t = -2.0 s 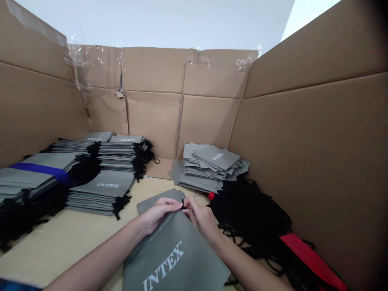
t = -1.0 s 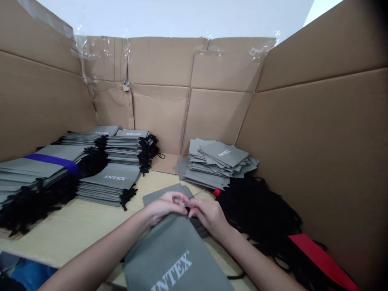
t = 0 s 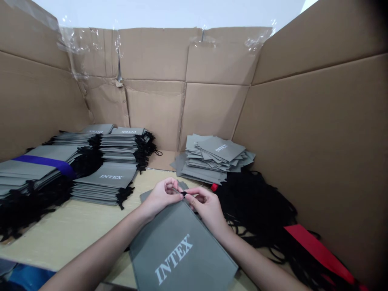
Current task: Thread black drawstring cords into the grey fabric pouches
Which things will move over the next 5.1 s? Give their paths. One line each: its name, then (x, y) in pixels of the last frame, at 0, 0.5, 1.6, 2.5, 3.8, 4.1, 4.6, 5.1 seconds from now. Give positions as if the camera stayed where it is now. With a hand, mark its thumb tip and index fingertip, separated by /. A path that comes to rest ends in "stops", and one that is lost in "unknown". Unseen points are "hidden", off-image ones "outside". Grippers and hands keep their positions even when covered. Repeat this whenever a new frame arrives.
grey INTEX pouch with drawstring: (177, 253) (174, 250) (174, 251) (170, 248) (168, 253) (167, 255) (162, 256) (169, 251)
left hand: (186, 196)/(176, 190) (181, 196)/(176, 192) (184, 196)/(185, 196) (182, 199)/(180, 207) (186, 198)/(182, 198) (189, 200)/(183, 200) (191, 201)/(183, 208) (185, 200)/(191, 199)
right hand: (185, 195)/(185, 194) (185, 197)/(185, 197) (188, 195)/(186, 194) (188, 193)/(186, 196) (190, 189)/(189, 195) (190, 193)/(189, 204) (189, 189)/(188, 200) (193, 188)/(197, 198)

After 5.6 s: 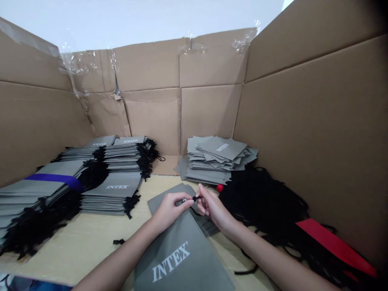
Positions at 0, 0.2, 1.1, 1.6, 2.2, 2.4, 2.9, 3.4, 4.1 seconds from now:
grey INTEX pouch with drawstring: (175, 259) (167, 258) (177, 262) (179, 261) (155, 252) (158, 264) (176, 266) (165, 265) (172, 261)
left hand: (193, 200)/(194, 203) (191, 197)/(191, 205) (193, 201)/(189, 210) (193, 202)/(188, 212) (176, 201)/(171, 211) (180, 209)/(176, 219) (190, 219)/(181, 227) (186, 211)/(180, 223) (192, 214)/(190, 218)
right hand: (200, 184)/(198, 198) (200, 190)/(194, 199) (191, 196)/(198, 214) (196, 197)/(208, 206) (188, 206)/(185, 197) (180, 223)/(177, 213) (191, 229)/(201, 236) (191, 219)/(195, 222) (185, 205)/(194, 221)

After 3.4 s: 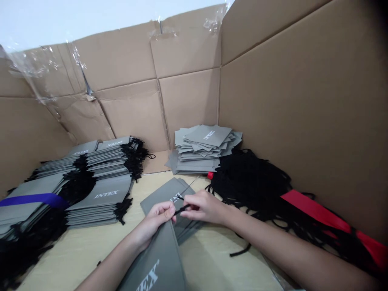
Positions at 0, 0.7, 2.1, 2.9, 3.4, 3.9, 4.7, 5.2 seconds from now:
grey INTEX pouch with drawstring: (152, 273) (156, 268) (141, 258) (117, 215) (112, 193) (101, 195) (69, 202) (69, 202)
black drawstring cord: hidden hidden hidden (191, 204) (190, 202) (191, 204) (176, 200) (142, 191)
left hand: (176, 207)/(173, 220) (183, 208)/(183, 212) (181, 208)/(177, 216) (130, 192)/(132, 196) (126, 191)/(121, 191) unknown
right hand: (183, 214)/(188, 216) (176, 201)/(187, 215) (181, 194)/(193, 205) (195, 172)/(198, 185) (185, 186)/(189, 199) (190, 193)/(195, 197) (181, 203)/(181, 203) (189, 188)/(195, 195)

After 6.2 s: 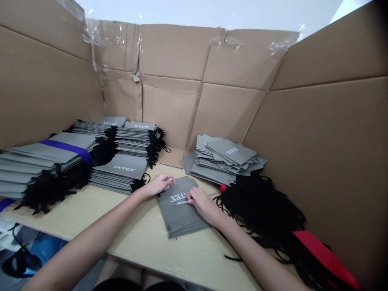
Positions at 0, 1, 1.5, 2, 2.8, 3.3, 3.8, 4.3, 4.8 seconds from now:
long metal threading needle: (200, 199) (200, 185) (204, 185) (201, 187) (202, 194) (203, 194) (199, 195) (198, 197) (197, 204)
black drawstring cord: (147, 179) (166, 182) (165, 181) (163, 181) (162, 188) (162, 189) (161, 189) (163, 190) (163, 192)
right hand: (188, 199)/(189, 202) (195, 184)/(189, 183) (192, 185)/(185, 180) (193, 186)/(183, 181) (182, 188)/(179, 185) (186, 189)/(180, 186) (182, 190)/(178, 189) (182, 191)/(180, 191) (178, 199)/(174, 190)

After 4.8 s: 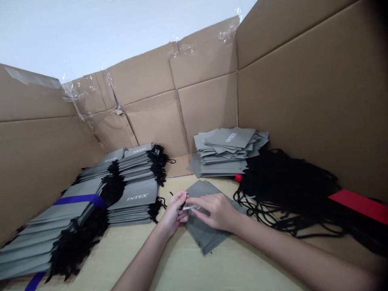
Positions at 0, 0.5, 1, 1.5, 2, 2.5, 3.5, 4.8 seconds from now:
grey INTEX pouch: (206, 226) (206, 226) (206, 226) (206, 226) (202, 201) (185, 202) (183, 197) (187, 191)
small stack of grey pouches: (210, 238) (210, 238) (210, 238) (210, 238) (212, 213) (204, 215) (201, 220) (201, 220)
long metal threading needle: (216, 208) (214, 214) (218, 211) (244, 181) (260, 181) (244, 191) (251, 197) (245, 200)
black drawstring cord: (178, 209) (180, 212) (185, 214) (196, 185) (226, 190) (204, 195) (206, 189) (203, 184)
left hand: (188, 193)/(188, 199) (196, 192)/(194, 202) (199, 192)/(195, 202) (190, 194)/(188, 191) (232, 212)/(226, 204) (207, 212)/(203, 210) (200, 207)/(208, 211) (196, 200)/(200, 198)
right hand: (195, 210)/(188, 202) (188, 217)/(185, 207) (195, 214)/(188, 209) (214, 179)/(210, 177) (224, 168)/(223, 167) (211, 193)/(211, 194) (218, 202)/(216, 204) (215, 199)/(208, 198)

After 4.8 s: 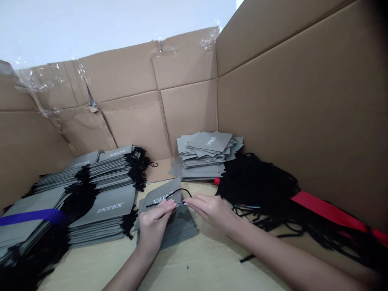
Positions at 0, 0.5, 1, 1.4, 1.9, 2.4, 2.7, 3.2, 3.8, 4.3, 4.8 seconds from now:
grey INTEX pouch: (162, 200) (162, 201) (162, 200) (162, 200) (162, 199) (162, 199) (159, 201) (161, 204) (156, 205) (155, 207) (159, 210)
long metal threading needle: (221, 205) (220, 206) (220, 206) (220, 206) (220, 206) (220, 206) (220, 206) (223, 211) (211, 201) (212, 204) (213, 207)
left hand: (173, 208)/(177, 206) (173, 208)/(177, 205) (173, 208)/(177, 206) (173, 208)/(176, 206) (172, 208)/(176, 205) (172, 208)/(177, 206) (172, 210)/(178, 207) (177, 210)/(181, 208) (170, 204)/(174, 207) (172, 211)/(176, 213) (173, 216)/(180, 214)
right hand: (192, 206)/(185, 204) (192, 206)/(185, 204) (192, 206)/(186, 203) (191, 205)/(185, 203) (191, 205)/(186, 203) (191, 206)/(185, 204) (191, 207)/(186, 206) (190, 210)/(186, 209) (193, 202)/(190, 204) (193, 206)/(191, 209) (196, 209)/(192, 212)

